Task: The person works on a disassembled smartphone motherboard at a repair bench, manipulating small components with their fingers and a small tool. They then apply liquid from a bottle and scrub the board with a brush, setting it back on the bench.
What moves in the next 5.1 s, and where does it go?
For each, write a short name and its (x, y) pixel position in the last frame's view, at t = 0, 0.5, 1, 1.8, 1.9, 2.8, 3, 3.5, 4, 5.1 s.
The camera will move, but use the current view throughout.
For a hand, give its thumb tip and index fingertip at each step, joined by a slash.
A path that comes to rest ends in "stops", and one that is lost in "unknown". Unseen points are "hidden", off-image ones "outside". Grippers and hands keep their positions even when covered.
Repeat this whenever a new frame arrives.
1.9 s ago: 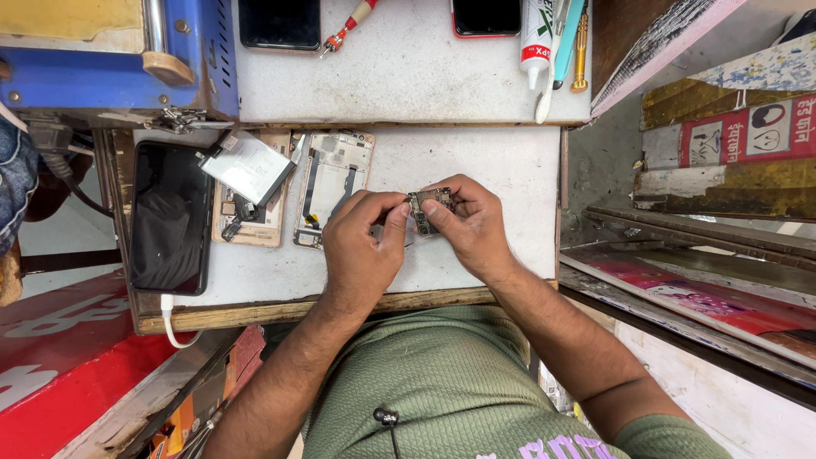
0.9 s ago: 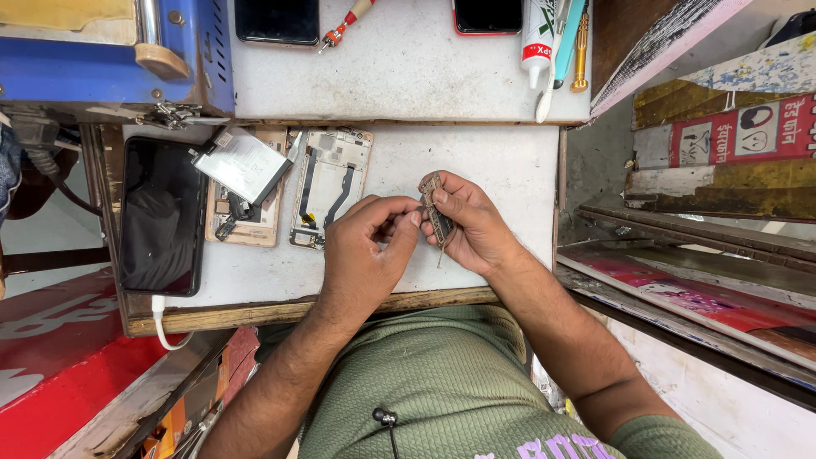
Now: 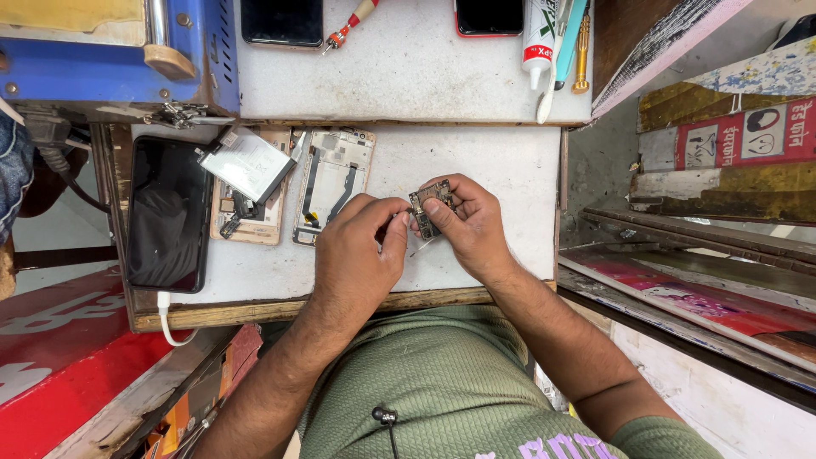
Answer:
left hand: (404, 219)/(402, 206) (411, 218)/(415, 211) (414, 218)/(420, 210) (416, 216)/(419, 213) (414, 217)/(418, 212) (410, 222)/(412, 206) (410, 221)/(408, 205) (407, 217)/(408, 209) (410, 219)/(413, 216) (413, 216)/(411, 215)

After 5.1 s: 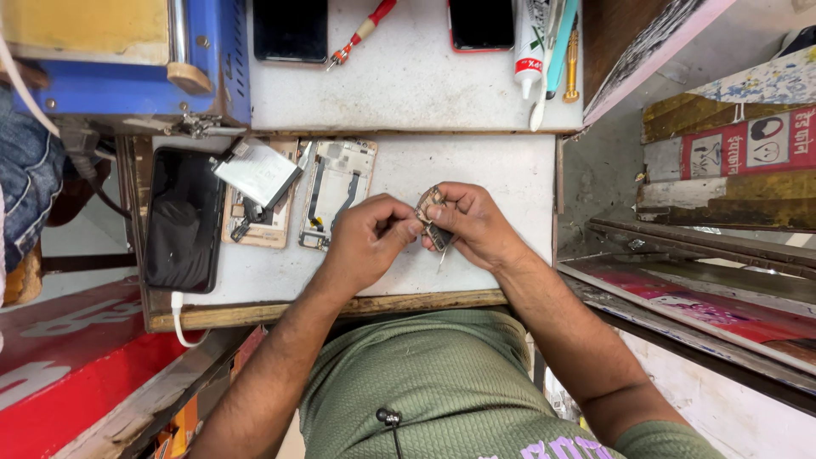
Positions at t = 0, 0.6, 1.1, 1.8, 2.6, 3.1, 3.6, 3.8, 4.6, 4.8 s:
left hand: (417, 223)/(414, 223) (413, 224)/(414, 210) (411, 225)/(415, 219) (416, 227)/(421, 221) (405, 222)/(403, 209) (413, 223)/(421, 220) (405, 230)/(405, 218) (408, 231)/(399, 210) (410, 224)/(407, 216) (410, 221)/(406, 216)
right hand: (432, 208)/(424, 212) (433, 203)/(424, 209) (432, 208)/(425, 212) (436, 207)/(430, 213) (428, 211)/(422, 208) (435, 210)/(430, 214) (443, 196)/(428, 199) (436, 197)/(417, 196) (416, 207)/(398, 205) (417, 204)/(399, 203)

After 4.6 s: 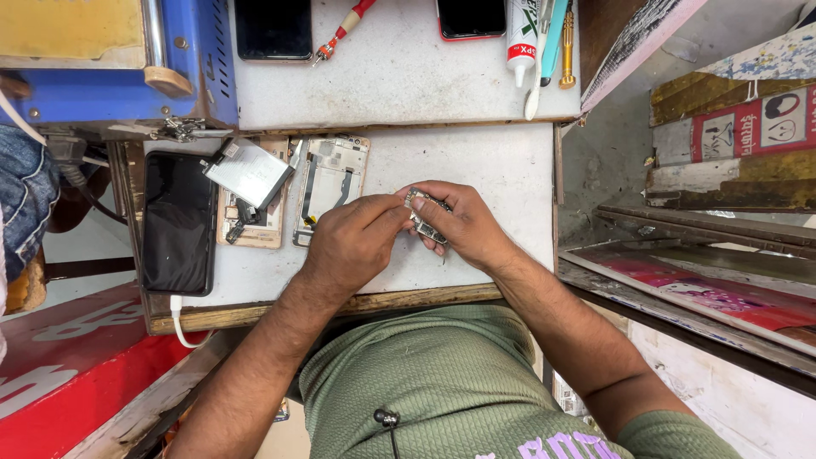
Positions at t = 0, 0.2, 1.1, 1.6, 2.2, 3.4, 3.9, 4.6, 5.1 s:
smartphone motherboard: (427, 217) (427, 217) (420, 209) (419, 200) (425, 201) (429, 202) (427, 199) (423, 200) (420, 196)
left hand: (408, 219)/(405, 212) (408, 216)/(404, 211) (402, 215)/(396, 217) (411, 207)/(408, 210) (413, 208)/(415, 189) (360, 164)/(370, 169) (345, 199)/(354, 191) (336, 201)/(341, 198) (426, 49)/(431, 38)
right hand: (415, 201)/(397, 200) (415, 199)/(398, 198) (425, 197)/(407, 183) (425, 204)/(408, 180) (426, 189)/(404, 172) (435, 189)/(411, 177) (434, 188)/(412, 173) (430, 189)/(408, 176) (427, 186)/(405, 173)

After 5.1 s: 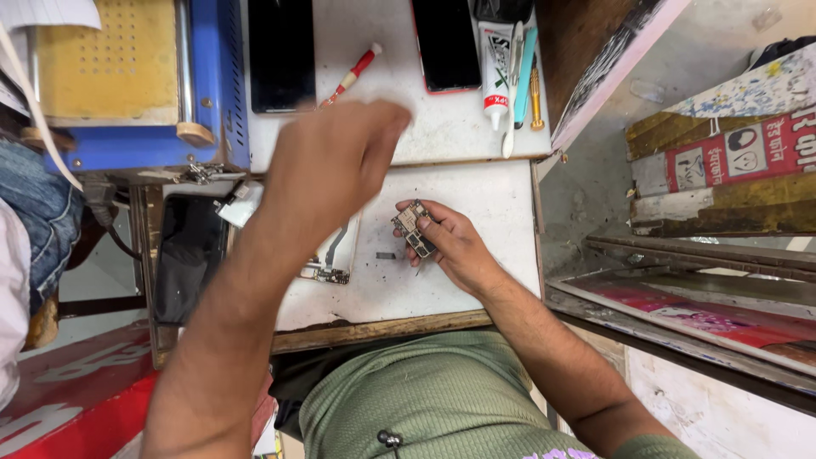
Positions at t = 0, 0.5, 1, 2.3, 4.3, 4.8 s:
smartphone motherboard: (414, 229) (415, 232) (416, 235) (405, 252) (415, 226) (415, 226)
left hand: (414, 101)/(418, 92) (528, 267)/(548, 204) outside (400, 284)/(381, 235) (335, 289)/(324, 276) (401, 315)/(395, 308)
right hand: (421, 220)/(399, 208) (419, 219)/(396, 205) (430, 241)/(420, 201) (416, 265)/(395, 232) unknown

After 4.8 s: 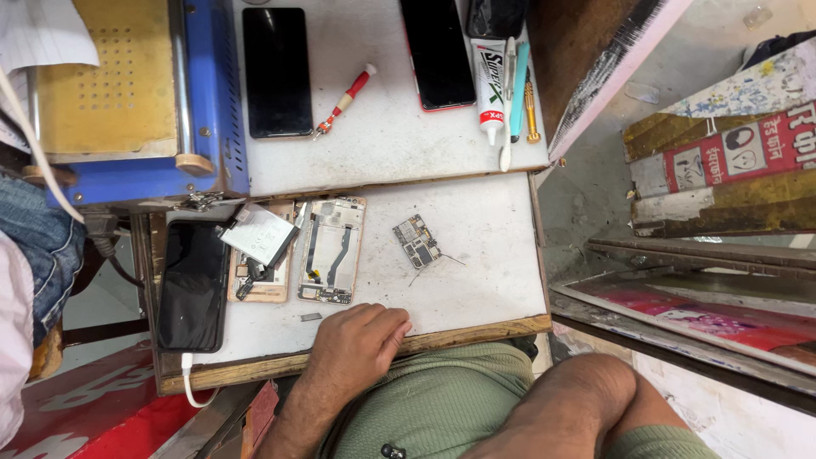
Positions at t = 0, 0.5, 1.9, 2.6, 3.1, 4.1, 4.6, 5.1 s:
white toothbrush: (507, 108) (507, 108) (516, 171) (371, 249) (319, 226) (366, 177) (364, 174) (354, 178)
clear spray bottle: hidden (257, 0) (368, 116) (372, 117) (384, 111) (378, 118) (381, 119) (393, 126)
left hand: (405, 329)/(399, 322) (367, 273)/(362, 262) (360, 145)/(375, 92) (362, 269)/(359, 245) (322, 252)/(328, 241) (364, 182)/(389, 184) (363, 179)/(385, 183) (354, 182)/(375, 185)

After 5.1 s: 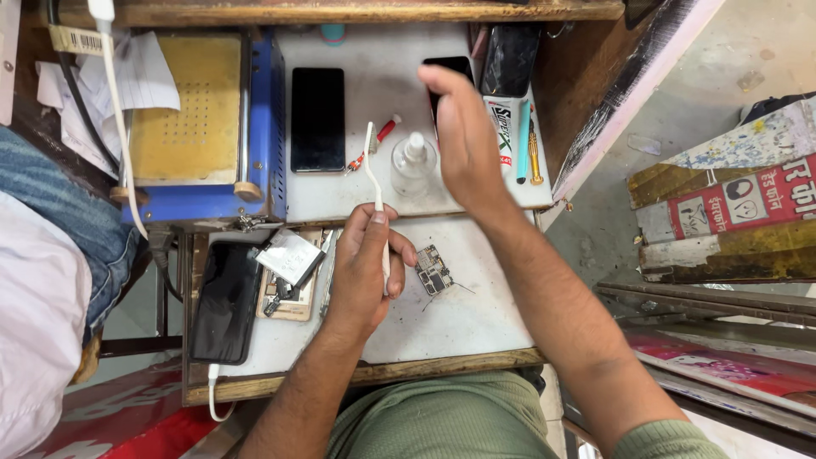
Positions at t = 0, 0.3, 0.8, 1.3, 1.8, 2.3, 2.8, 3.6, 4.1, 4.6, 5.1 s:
smartphone motherboard: (432, 270) (432, 270) (432, 270) (432, 270) (432, 270) (432, 270) (431, 275) (437, 266) (454, 261) (450, 262) (445, 263)
white toothbrush: (380, 208) (377, 210) (399, 208) (403, 208) (405, 200) (353, 278) (374, 310) (395, 257) (420, 314) (430, 286) (425, 272)
clear spray bottle: (413, 166) (411, 166) (412, 160) (414, 156) (413, 149) (412, 162) stops
left hand: (376, 214)/(395, 218) (377, 214)/(393, 217) (401, 213)/(413, 217) (409, 213)/(420, 216) (408, 202)/(419, 206) (355, 295)/(367, 291) (377, 324)/(381, 318) (424, 277)/(412, 268) (409, 337)/(411, 293) (418, 332)/(423, 280) (419, 327)/(418, 273)
right hand: (450, 99)/(427, 76) (404, 58)/(396, 70) (409, 71)/(399, 77) (399, 71)/(401, 119) (402, 67)/(414, 104) (443, 217)/(437, 203) (429, 270)/(426, 236) (456, 228)/(427, 230) (470, 229)/(435, 227) (468, 224)/(426, 220) (463, 227)/(422, 223)

